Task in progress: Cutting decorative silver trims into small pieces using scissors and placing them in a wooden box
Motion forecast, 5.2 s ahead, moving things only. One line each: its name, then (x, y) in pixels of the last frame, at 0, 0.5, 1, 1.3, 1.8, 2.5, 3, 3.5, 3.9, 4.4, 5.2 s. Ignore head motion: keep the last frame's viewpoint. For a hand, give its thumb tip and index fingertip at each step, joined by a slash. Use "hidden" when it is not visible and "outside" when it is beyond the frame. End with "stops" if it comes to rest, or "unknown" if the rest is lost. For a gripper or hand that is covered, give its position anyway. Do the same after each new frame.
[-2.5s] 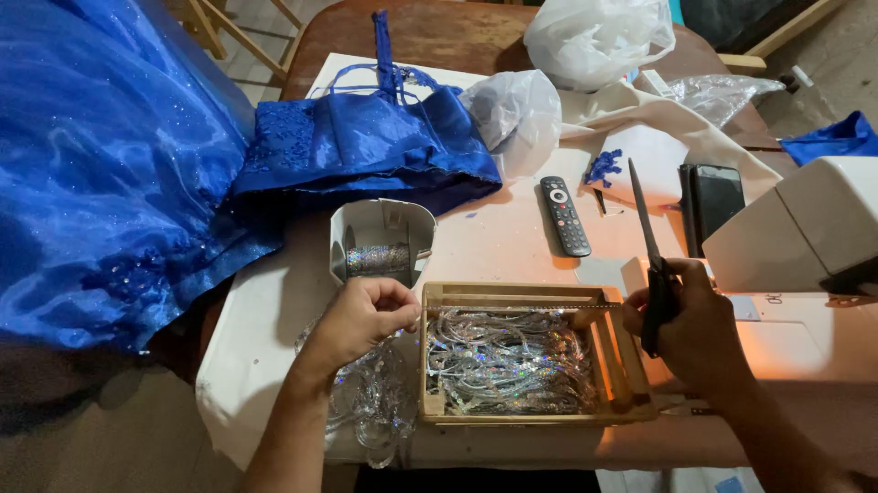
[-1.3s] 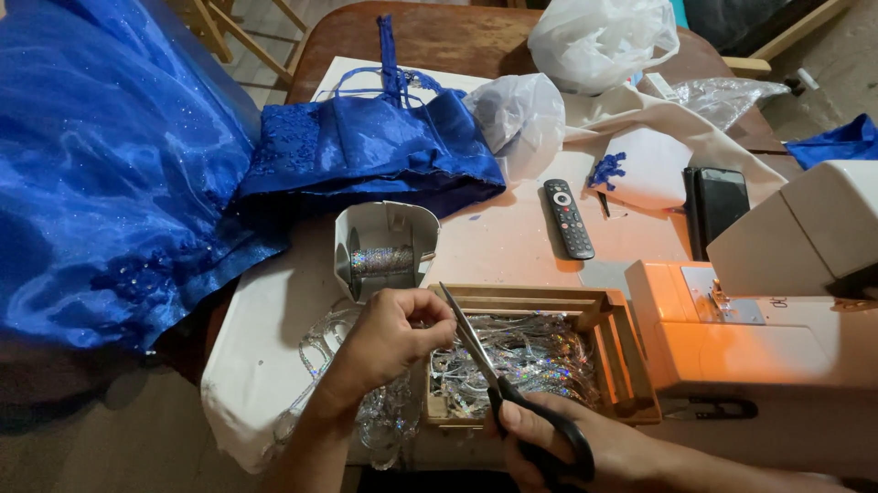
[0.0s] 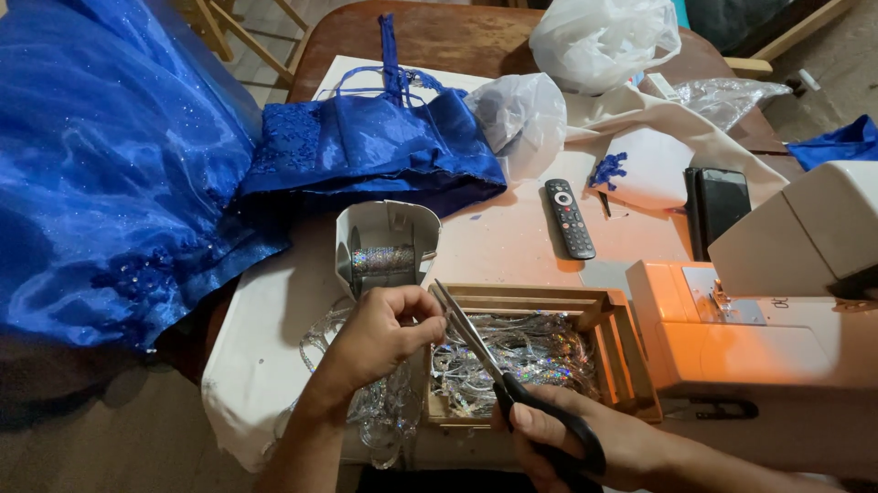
black-handled scissors: (502, 383) (519, 359) (534, 296) (654, 263) (680, 274) (594, 378) (505, 388) (501, 380) (503, 380) (532, 298) (643, 265)
long silver sequin trim: (444, 326) (446, 342) (485, 359) (445, 324) (434, 311) (434, 316) (456, 326) (455, 324) (451, 323) (483, 354) (443, 321)
left hand: (443, 327)/(442, 331) (442, 339)/(448, 336) (475, 368)/(477, 365) (436, 331)/(439, 334) (418, 315)/(419, 317) (435, 311)/(432, 316) (455, 324)/(452, 328) (454, 324)/(452, 327) (453, 322)/(449, 327) (475, 366)/(477, 364) (436, 327)/(436, 330)
right hand: (516, 412)/(506, 434) (512, 422)/(504, 395) (500, 358)/(520, 316) (605, 309)/(637, 276) (631, 317)/(667, 285) (644, 444)/(569, 428) (525, 394)/(491, 437) (516, 391)/(488, 430) (513, 398)/(496, 427) (493, 359)/(517, 318) (644, 302)/(637, 282)

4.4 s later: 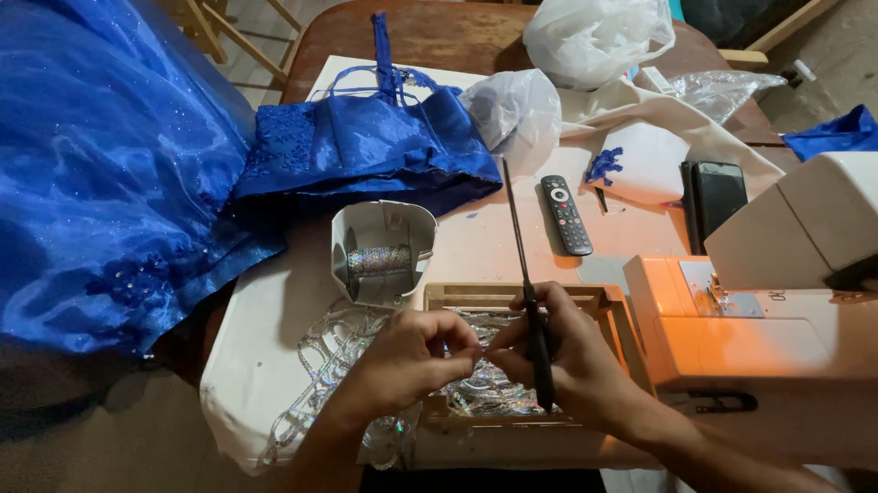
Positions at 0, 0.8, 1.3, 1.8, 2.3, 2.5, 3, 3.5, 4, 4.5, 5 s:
black-handled scissors: (530, 294) (640, 259) (641, 254) (529, 406) (500, 379) (510, 371) (527, 296) (537, 287) (660, 258) (655, 264) (513, 407)
long silver sequin trim: (481, 352) (441, 320) (432, 308) (456, 322) (458, 324) (451, 329) (486, 346) (485, 341) (433, 301) (431, 308) (443, 318)
left hand: (474, 364)/(475, 362) (434, 325)/(434, 328) (423, 311)/(420, 316) (457, 321)/(455, 324) (457, 322)/(458, 331) (452, 322)/(449, 333) (487, 353)/(482, 355) (473, 351)/(475, 356) (424, 308)/(423, 312) (421, 313)/(423, 315) (442, 321)/(442, 326)
right hand: (491, 357)/(514, 315) (642, 296)/(635, 277) (626, 306)/(641, 268) (565, 437)/(521, 466) (507, 401)/(497, 426) (515, 409)/(502, 419) (493, 351)/(520, 308) (525, 349)/(531, 303) (645, 312)/(658, 270) (618, 315)/(657, 279) (532, 418)/(525, 466)

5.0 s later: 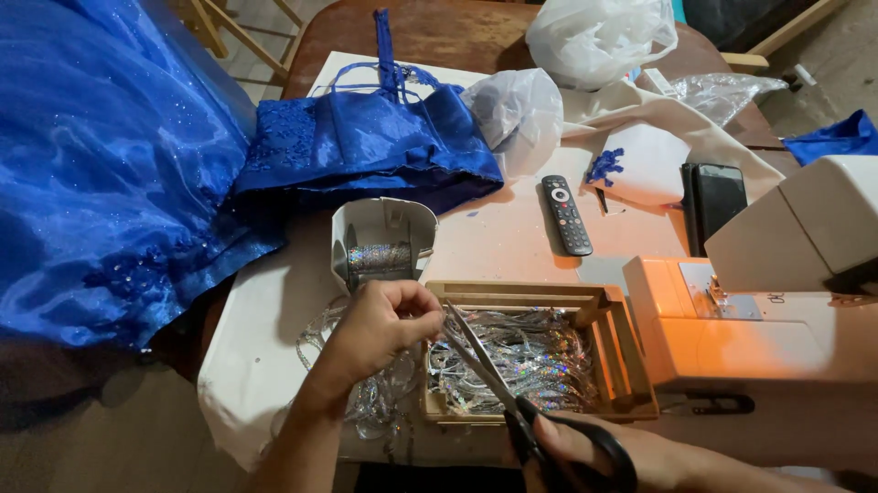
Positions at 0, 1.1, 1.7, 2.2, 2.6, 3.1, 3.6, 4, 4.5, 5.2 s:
black-handled scissors: (513, 408) (495, 368) (525, 294) (675, 258) (669, 264) (556, 387) (493, 387) (493, 383) (513, 364) (543, 292)
long silver sequin trim: (443, 318) (438, 320) (477, 341) (431, 302) (431, 301) (435, 312) (453, 326) (453, 324) (449, 339) (485, 338)
left hand: (442, 321)/(443, 326) (442, 312)/(438, 321) (479, 348)/(483, 348) (427, 312)/(426, 317) (420, 308)/(420, 312) (434, 317)/(433, 319) (453, 326)/(453, 330) (452, 324)/(455, 328) (449, 329)/(455, 333) (473, 348)/(476, 351)
right hand: (532, 420)/(524, 467) (505, 397)/(497, 418) (487, 350)/(515, 302) (631, 311)/(668, 270) (631, 310)/(665, 274) (616, 438)/(539, 442) (505, 407)/(478, 443) (496, 409)/(484, 437) (508, 440)/(499, 405) (519, 340)/(545, 299)

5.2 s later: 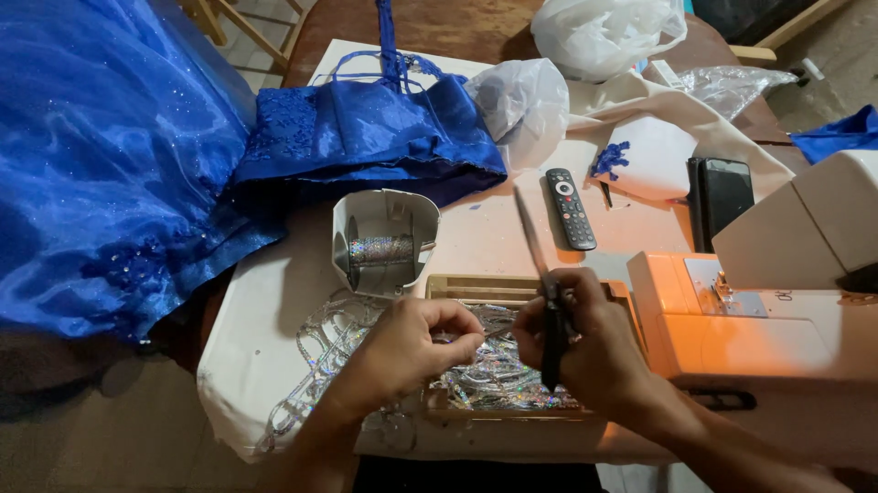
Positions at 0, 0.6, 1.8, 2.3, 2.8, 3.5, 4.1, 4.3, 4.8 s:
black-handled scissors: (549, 288) (672, 265) (498, 372) (536, 340) (527, 284) (672, 258) (643, 289) (553, 389) (498, 377)
long silver sequin trim: (488, 334) (434, 300) (459, 319) (464, 331) (486, 332) (436, 300) (430, 304) (436, 306) (460, 319)
left hand: (477, 344)/(480, 347) (420, 306)/(422, 307) (456, 321)/(461, 322) (460, 327)/(464, 330) (483, 337)/(486, 342) (427, 303)/(425, 309) (428, 307)/(428, 312) (434, 311)/(437, 314) (457, 320)/(463, 326)
right hand: (523, 336)/(551, 295) (639, 309)/(669, 276) (502, 400)/(492, 428) (500, 416)/(518, 351) (494, 343)/(525, 298) (640, 307)/(667, 274) (612, 340)/(621, 309) (598, 430)/(545, 453) (515, 392)/(488, 436)

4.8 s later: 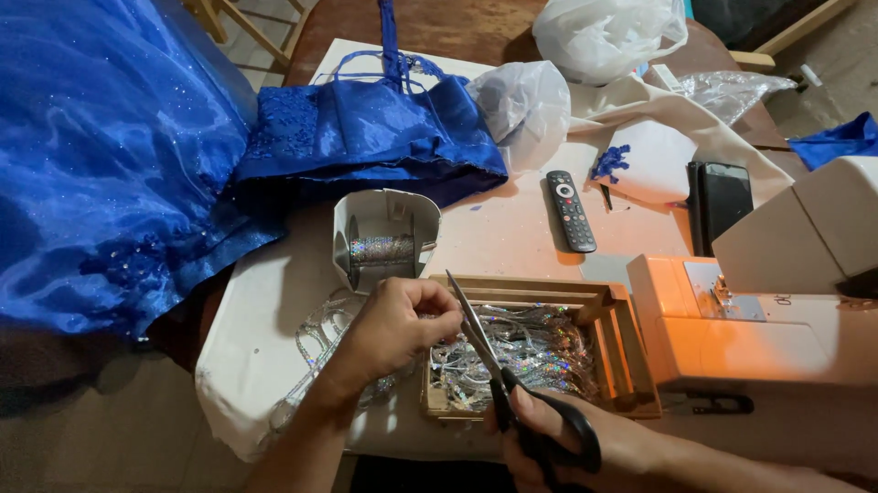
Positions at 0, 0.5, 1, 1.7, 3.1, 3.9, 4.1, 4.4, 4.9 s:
black-handled scissors: (499, 378) (510, 382) (543, 297) (669, 260) (510, 385) (546, 301) (568, 289) (665, 263) (668, 266)
long silver sequin trim: (461, 319) (455, 316) (490, 338) (434, 300) (470, 329) (496, 348) (489, 340) (438, 307) (432, 304)
left hand: (459, 320)/(464, 327) (455, 312)/(452, 325) (488, 343)/(492, 350) (423, 304)/(425, 306) (468, 329)/(472, 334) (491, 356)/(486, 363) (477, 349)/(478, 351) (430, 313)/(430, 316) (426, 306)/(421, 312)
right hand: (516, 393)/(488, 437) (520, 414)/(507, 436) (500, 345)/(534, 310) (646, 315)/(663, 272) (520, 416)/(504, 441) (504, 358)/(534, 317) (539, 347)/(561, 304) (634, 317)/(658, 277) (635, 311)/(665, 277)

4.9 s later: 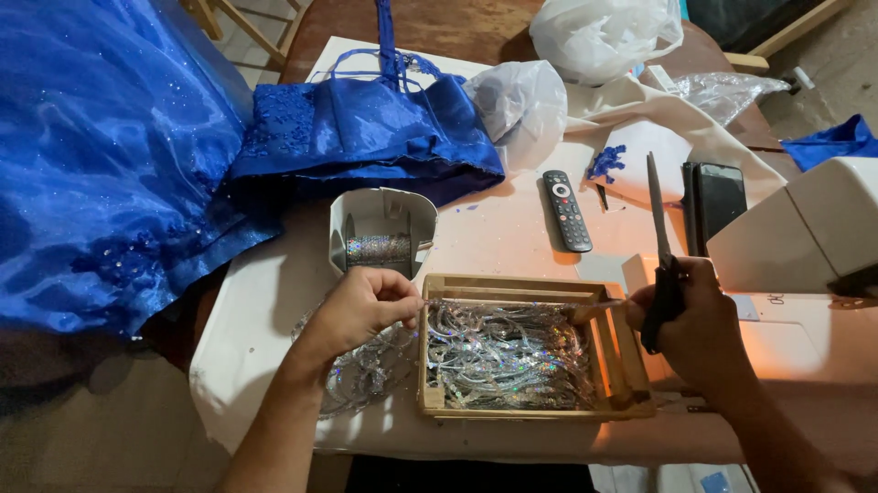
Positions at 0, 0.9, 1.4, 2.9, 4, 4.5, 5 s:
black-handled scissors: (665, 266) (503, 379) (503, 382) (666, 260) (512, 400) (501, 399) (489, 377)
long silver sequin trim: (431, 303) (467, 327) (454, 324) (432, 296) (454, 314) stops
left hand: (424, 305)/(420, 311) (466, 330)/(466, 333) (456, 320)/(454, 326) (420, 302)/(419, 308) (453, 314)/(454, 317) stops
right hand: (633, 310)/(662, 276) (521, 410)/(493, 443) (509, 419)/(517, 445) (636, 315)/(661, 277) (553, 433)/(510, 470) (521, 411)/(482, 455) (493, 406)/(474, 432)

